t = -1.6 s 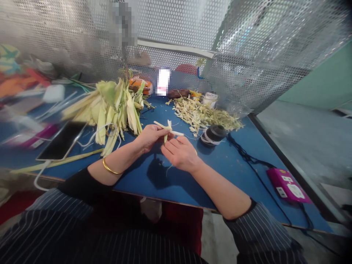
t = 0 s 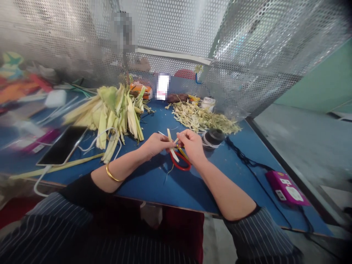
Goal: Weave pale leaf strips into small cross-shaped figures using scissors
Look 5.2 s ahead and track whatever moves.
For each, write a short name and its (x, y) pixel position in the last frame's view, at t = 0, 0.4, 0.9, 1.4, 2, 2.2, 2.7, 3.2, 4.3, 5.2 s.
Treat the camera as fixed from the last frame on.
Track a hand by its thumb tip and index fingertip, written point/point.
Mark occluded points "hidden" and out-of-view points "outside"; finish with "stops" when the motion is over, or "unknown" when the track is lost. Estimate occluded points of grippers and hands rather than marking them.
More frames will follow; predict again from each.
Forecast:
pale woven leaf-strip cross: (173, 144) (172, 144) (175, 145) (174, 145) (169, 129) (169, 129) (169, 130) (170, 134) (177, 149) (176, 145)
left hand: (177, 144)/(174, 148) (178, 144)/(172, 153) (181, 145)/(176, 153) (178, 145)/(172, 152) (173, 133)/(174, 134) (172, 133)/(174, 133) (171, 134)/(172, 131) (173, 136)/(173, 136) (178, 150)/(176, 155) (179, 146)/(176, 151)
right hand: (177, 133)/(179, 139) (173, 138)/(172, 141) (179, 131)/(177, 135) (176, 134)/(178, 139) (184, 129)/(184, 133) (169, 140)/(168, 143) (166, 144)/(169, 151) (173, 140)/(175, 143) (176, 137)/(180, 143) (180, 134)/(181, 138)

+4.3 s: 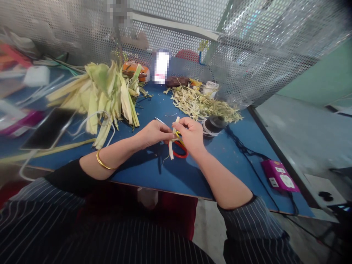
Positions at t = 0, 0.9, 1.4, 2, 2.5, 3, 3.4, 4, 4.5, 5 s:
pale woven leaf-strip cross: (174, 136) (173, 132) (167, 113) (169, 118) (168, 117) (167, 120) (164, 120) (166, 120) (167, 123) (169, 124)
left hand: (176, 137)/(173, 142) (176, 133)/(173, 138) (168, 117)/(171, 114) (171, 123)/(172, 120) (165, 120)/(170, 116) (168, 119)/(172, 118) (167, 120)/(167, 119) (173, 121)/(173, 123) (174, 124)/(170, 128) (171, 119)/(175, 125)
right hand: (174, 123)/(178, 130) (178, 119)/(179, 124) (167, 127)/(165, 130) (163, 131)/(163, 138) (173, 123)/(171, 118) (170, 127)/(169, 132) (170, 129)/(171, 136) (175, 123)/(174, 124) (176, 123)/(176, 126) (189, 111)/(181, 116)

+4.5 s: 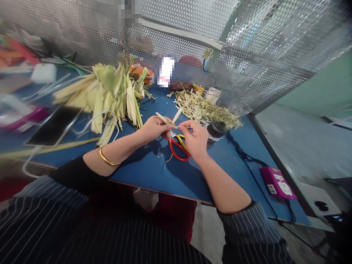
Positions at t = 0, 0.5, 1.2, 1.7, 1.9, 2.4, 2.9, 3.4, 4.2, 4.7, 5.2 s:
pale woven leaf-strip cross: (171, 125) (173, 127) (174, 135) (178, 139) (180, 132) (175, 127) (177, 136) (172, 126) stops
left hand: (178, 127)/(174, 131) (176, 123)/(178, 128) (179, 138)/(174, 148) (180, 138)/(173, 147) (179, 122)/(181, 132) (178, 128)/(178, 126) (177, 139)/(172, 146) (173, 128)/(173, 131) (178, 127)/(181, 126) (178, 126)/(181, 123) (178, 127)/(179, 122)
right hand: (180, 126)/(179, 129) (193, 115)/(185, 120) (176, 128)/(176, 121) (179, 129)/(179, 131) (188, 121)/(188, 124) (188, 120)/(188, 123) (180, 125)/(181, 128) (176, 134)/(173, 134) (175, 131)/(174, 132) (178, 126)/(178, 128) (180, 125)/(180, 127)

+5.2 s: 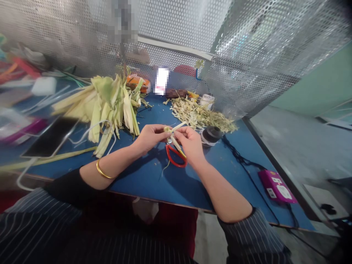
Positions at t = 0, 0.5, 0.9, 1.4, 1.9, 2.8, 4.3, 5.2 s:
left hand: (173, 134)/(174, 129) (170, 131)/(170, 129) (171, 133)/(171, 131) (175, 138)/(176, 135) (170, 133)/(168, 132) (175, 136)/(176, 133) (173, 139)/(168, 135) (174, 139)/(170, 137)
right hand: (175, 132)/(176, 133) (177, 132)/(175, 131) (172, 136)/(170, 138) (174, 132)/(178, 139) (174, 134)/(174, 133) (177, 131)/(178, 136) (173, 140)/(175, 144) (171, 137)/(176, 144)

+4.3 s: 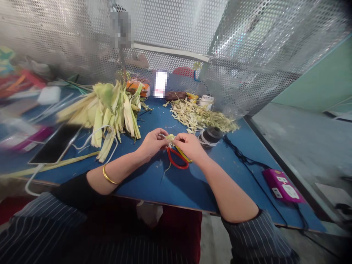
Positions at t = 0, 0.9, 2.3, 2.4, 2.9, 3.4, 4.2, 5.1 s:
pale woven leaf-strip cross: (171, 138) (170, 139) (175, 146) (175, 147) (170, 141) (166, 134) (165, 134) (168, 134)
left hand: (173, 141)/(168, 138) (174, 141)/(170, 139) (178, 151)/(176, 154) (178, 152)/(176, 155) (175, 141)/(173, 144) (173, 136)/(171, 139) (170, 131)/(169, 131) (172, 136)/(170, 134)
right hand: (174, 142)/(176, 146) (172, 139)/(176, 146) (173, 136)/(174, 140) (175, 135)/(175, 139) (174, 136)/(175, 140) (165, 147)/(162, 144) (167, 149)/(163, 147) (176, 133)/(177, 138)

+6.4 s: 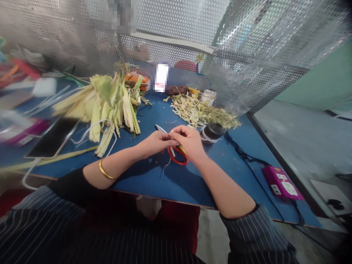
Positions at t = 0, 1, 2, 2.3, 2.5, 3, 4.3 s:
pale woven leaf-strip cross: (172, 144) (167, 132) (163, 117) (163, 119) (162, 118) (164, 123) (167, 138)
left hand: (178, 143)/(176, 148) (171, 129)/(170, 137) (166, 120)/(168, 117) (166, 120)/(166, 117) (164, 119)/(165, 116) (166, 122)/(166, 124) (171, 136)/(169, 142)
right hand: (171, 134)/(171, 136) (169, 124)/(171, 128) (162, 127)/(158, 133) (162, 130)/(159, 137) (170, 122)/(172, 119) (166, 127)/(167, 133) (168, 126)/(170, 131)

